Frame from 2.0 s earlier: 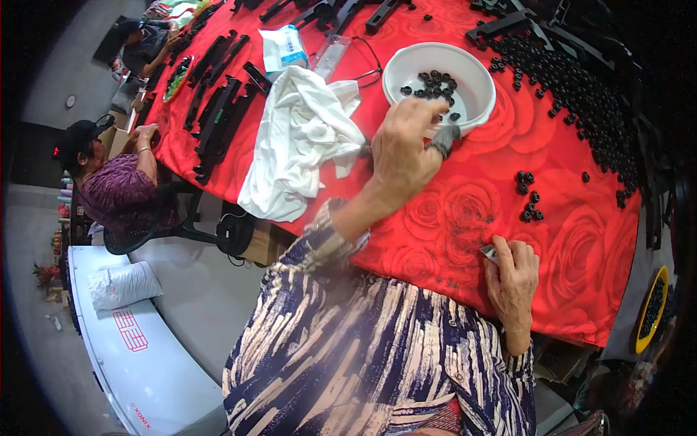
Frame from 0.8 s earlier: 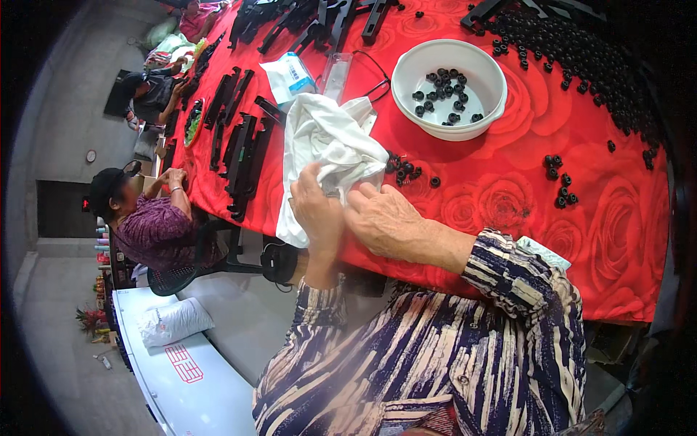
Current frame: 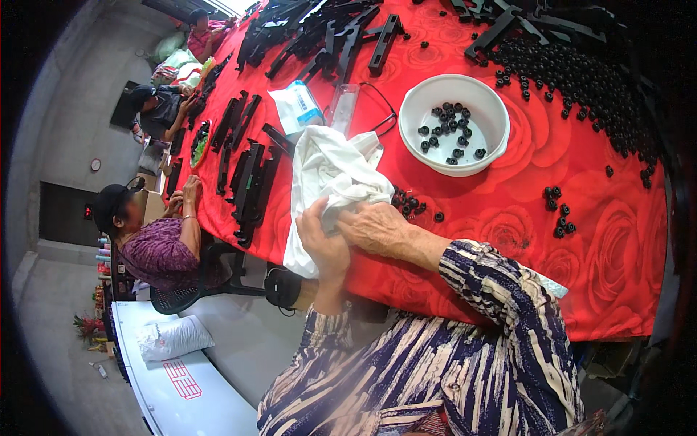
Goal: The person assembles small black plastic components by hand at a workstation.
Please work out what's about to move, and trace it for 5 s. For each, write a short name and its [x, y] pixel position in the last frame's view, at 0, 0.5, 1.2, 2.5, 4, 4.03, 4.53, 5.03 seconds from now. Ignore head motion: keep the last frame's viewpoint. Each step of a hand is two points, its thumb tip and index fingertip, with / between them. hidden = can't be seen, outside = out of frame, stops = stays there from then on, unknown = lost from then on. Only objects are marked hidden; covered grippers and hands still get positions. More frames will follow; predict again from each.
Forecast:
small blade with white taped handle: [550, 286] [550, 286] [550, 286] [517, 264] [538, 268] [538, 267] [521, 266] [523, 229]
small round black plastic cap: [559, 232] [559, 232] [559, 232] [559, 232] hidden hidden hidden [484, 226]
left hand: [336, 224]/[323, 200] [338, 224]/[323, 203] [338, 224]/[326, 200] [439, 248]/[439, 230] [516, 231]/[514, 218] [515, 231]/[513, 217] [484, 228]/[488, 225] [479, 229]/[491, 220]
right hand: [349, 232]/[351, 225] [351, 234]/[351, 229] [357, 232]/[353, 223] [531, 276]/[537, 270] [545, 281]/[542, 265] [544, 282]/[541, 266] [531, 280]/[524, 262] [526, 239]/[518, 224]

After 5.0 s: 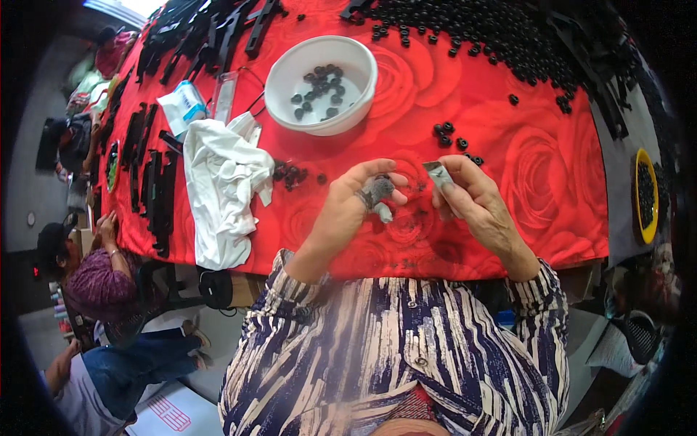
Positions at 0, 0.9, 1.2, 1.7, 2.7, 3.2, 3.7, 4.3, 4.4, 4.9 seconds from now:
small blade with white taped handle: [439, 175] [443, 209] [436, 215] [438, 219] [447, 289] [458, 245] [448, 216] [441, 222] stops
small round black plastic cap: [384, 179] [424, 203] [435, 210] [433, 217] [427, 280] [433, 221] [439, 209] [447, 221] stops
left hand: [386, 185]/[400, 173] [400, 193]/[409, 182] [409, 201]/[422, 197] [408, 222]/[423, 215] [415, 263]/[428, 262] [419, 226]/[433, 222] [416, 223]/[430, 219] [418, 230]/[431, 222] stops
right hand: [444, 186]/[432, 171] [431, 221]/[424, 201] [427, 230]/[416, 207] [428, 231]/[420, 210] [423, 285]/[424, 259] [435, 254]/[442, 222] [455, 223]/[448, 209] [448, 224]/[446, 213] [449, 225]/[445, 215] [445, 229]/[443, 220]

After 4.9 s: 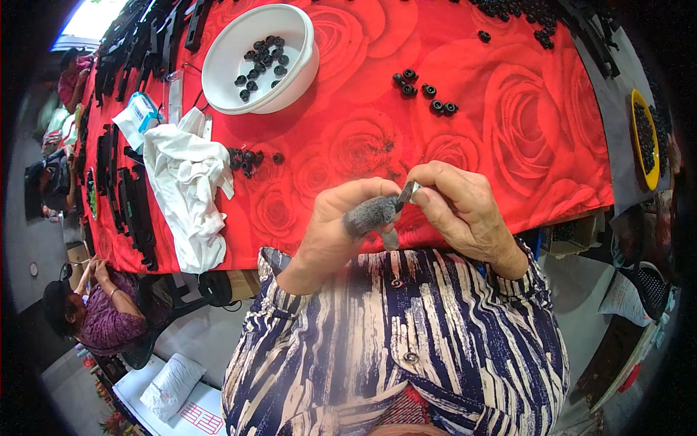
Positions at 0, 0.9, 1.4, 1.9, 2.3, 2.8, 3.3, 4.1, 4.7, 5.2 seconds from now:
small blade with white taped handle: [409, 192] [392, 216] [416, 172] [416, 171] [417, 169] [410, 176] [402, 172] [403, 176] [409, 167] [407, 172]
small round black plastic cap: [395, 203] [384, 186] [389, 188] [391, 185] [389, 181] [388, 185] [389, 184] [392, 187] [393, 181] [396, 182]
left hand: [378, 204]/[399, 192] [371, 189]/[391, 182] [370, 193]/[390, 182] [371, 186]/[390, 174] [368, 184]/[389, 173] [366, 189]/[385, 173] [367, 186]/[385, 171] [374, 188]/[393, 176] [373, 183]/[393, 172] [377, 182]/[395, 171]
right hand: [418, 194]/[414, 185] [407, 210]/[404, 200] [420, 188]/[414, 162] [421, 187]/[417, 159] [419, 184]/[418, 156] [413, 190]/[409, 165] [408, 182]/[401, 163] [411, 184]/[406, 172] stops

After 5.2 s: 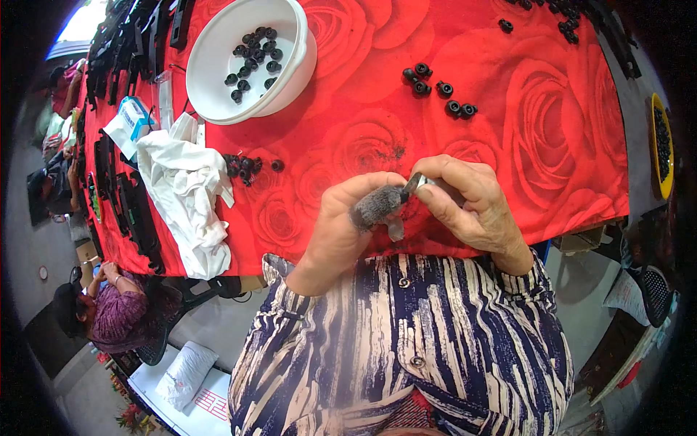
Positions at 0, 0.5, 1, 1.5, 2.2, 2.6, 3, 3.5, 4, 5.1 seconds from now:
small blade with white taped handle: [415, 183] [416, 186] [437, 196] [436, 255] [445, 220] [420, 209] [410, 225] [417, 197] [409, 228] [460, 173]
small round black plastic cap: [402, 194] [403, 195] [395, 184] [412, 223] [405, 220] [410, 222] [398, 208] [406, 211] [388, 182] [393, 191]
left hand: [382, 196]/[402, 181] [383, 197]/[401, 182] [374, 183]/[396, 178] [395, 215]/[416, 220] [388, 226]/[407, 213] [392, 223]/[411, 212] [382, 209]/[402, 203] [392, 210]/[406, 201] [372, 185]/[390, 182] [379, 191]/[397, 188]
right hand: [422, 193]/[416, 180] [422, 195]/[415, 182] [421, 223]/[420, 194] [405, 241]/[405, 215] [434, 238]/[428, 212] [428, 216]/[424, 202] [422, 227]/[418, 215] [423, 205]/[423, 190] [421, 219]/[415, 208] [464, 165]/[434, 161]

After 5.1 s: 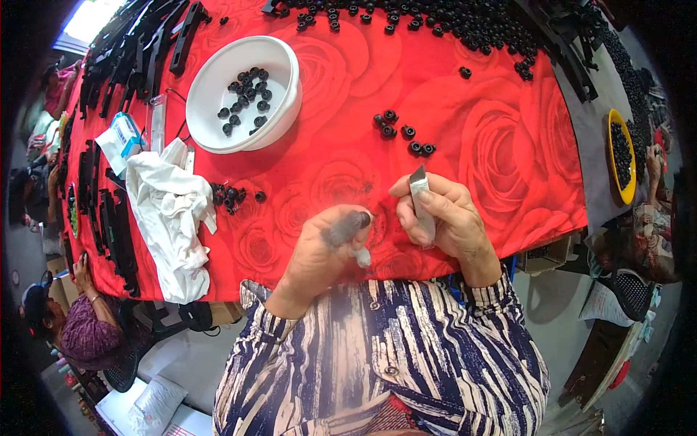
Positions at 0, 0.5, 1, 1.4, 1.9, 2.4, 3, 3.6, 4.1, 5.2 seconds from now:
small blade with white taped handle: [421, 201] [402, 253] [409, 278] [415, 239] [411, 271] [420, 278] [421, 228] [392, 227] [389, 226] [406, 260]
small round black plastic cap: [364, 219] [378, 231] [380, 240] [377, 232] [382, 255] [386, 248] [379, 238] [384, 238] [383, 237] [377, 234]
left hand: [352, 219]/[367, 217] [363, 228]/[384, 237] [362, 236]/[385, 244] [371, 247]/[371, 224] [369, 248]/[376, 243] [373, 243]/[389, 245] [370, 246]/[382, 232] [372, 246]/[383, 231] [369, 241]/[381, 229] [366, 240]/[373, 229]
right hand: [425, 194]/[399, 192] [384, 247]/[377, 218] [380, 256]/[384, 239] [382, 249]/[385, 227] [382, 260]/[378, 245] [387, 263]/[384, 236] [408, 250]/[401, 212] [399, 235]/[390, 212] [396, 233]/[389, 215] [386, 249]/[382, 230]

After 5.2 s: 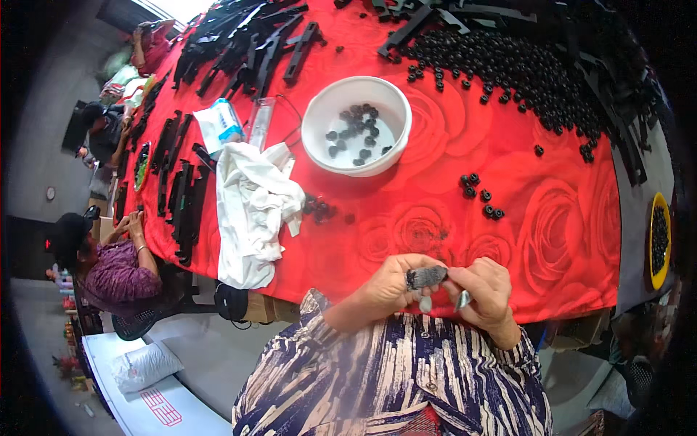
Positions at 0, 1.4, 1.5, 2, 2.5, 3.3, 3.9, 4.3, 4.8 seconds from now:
small blade with white taped handle: [463, 300] [468, 284] [470, 261] [454, 257] [447, 265] [468, 255] [468, 255] [470, 260] [457, 284]
small round black plastic cap: [444, 274] [447, 258] [445, 259] [445, 265] [440, 264] [340, 128] hidden hidden hidden
small round black plastic cap: [465, 180] [465, 180] [465, 180] [465, 180] [465, 180] [465, 180] [464, 177] [457, 214] [442, 273]
left hand: [435, 276]/[441, 269] [435, 256]/[449, 256] [437, 265]/[450, 258] [433, 258]/[447, 258] [431, 260]/[442, 262] [336, 136]/[332, 123] [463, 176]/[452, 169] [453, 192]/[452, 179] [436, 266]/[444, 259]
right hand: [448, 288]/[451, 270] [451, 273]/[459, 252] [459, 271]/[461, 249] [457, 263]/[455, 246] [453, 271]/[452, 254] [459, 264]/[466, 247] [462, 263]/[468, 245] [463, 265]/[469, 247] [442, 287]/[443, 264]

